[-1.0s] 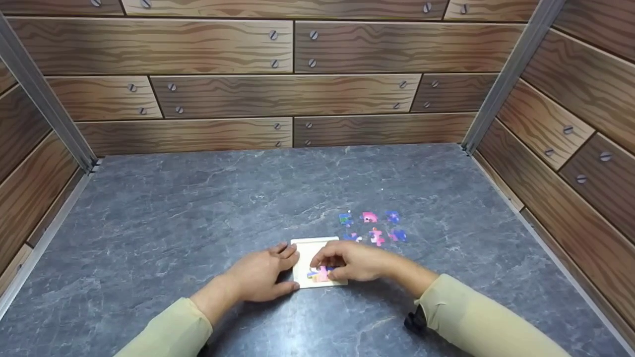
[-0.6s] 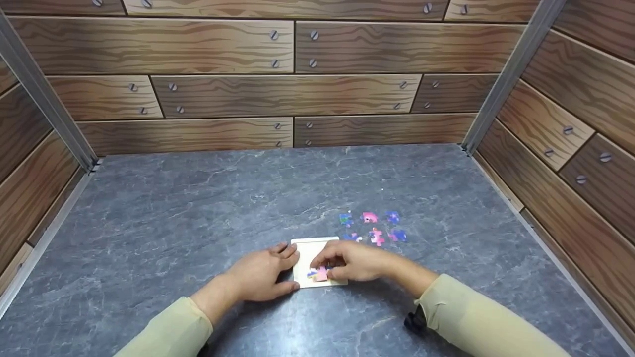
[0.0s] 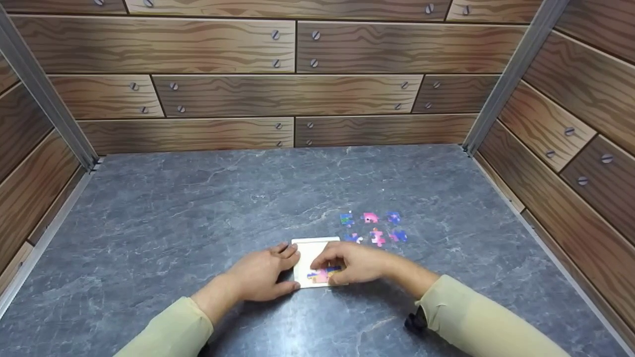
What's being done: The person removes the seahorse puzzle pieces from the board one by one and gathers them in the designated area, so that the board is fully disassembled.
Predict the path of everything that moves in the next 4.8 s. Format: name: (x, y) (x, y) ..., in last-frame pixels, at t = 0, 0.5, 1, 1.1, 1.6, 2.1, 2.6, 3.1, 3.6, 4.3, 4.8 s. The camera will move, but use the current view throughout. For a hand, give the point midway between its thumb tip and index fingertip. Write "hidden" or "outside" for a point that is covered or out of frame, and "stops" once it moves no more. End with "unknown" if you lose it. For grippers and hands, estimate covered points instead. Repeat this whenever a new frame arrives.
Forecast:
pink and orange puzzle piece: (319, 276) (319, 276) (319, 276) (319, 277) (320, 279) (318, 280) (322, 268) (347, 258) (374, 257) (383, 260) (385, 261)
right hand: (330, 277) (328, 279) (329, 280) (329, 280) (331, 281) (331, 281) (333, 271) (356, 261) (383, 262) (392, 264) (394, 264)

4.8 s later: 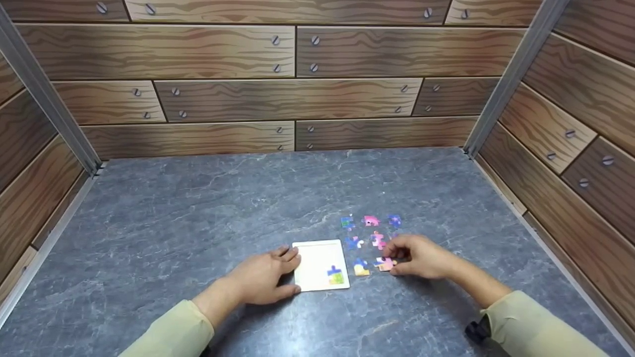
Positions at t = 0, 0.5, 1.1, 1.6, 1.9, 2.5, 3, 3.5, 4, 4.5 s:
right hand: (395, 268) (395, 268) (378, 266) (352, 274) (345, 278) (343, 282) (344, 282) (345, 283) (344, 283) (353, 275)

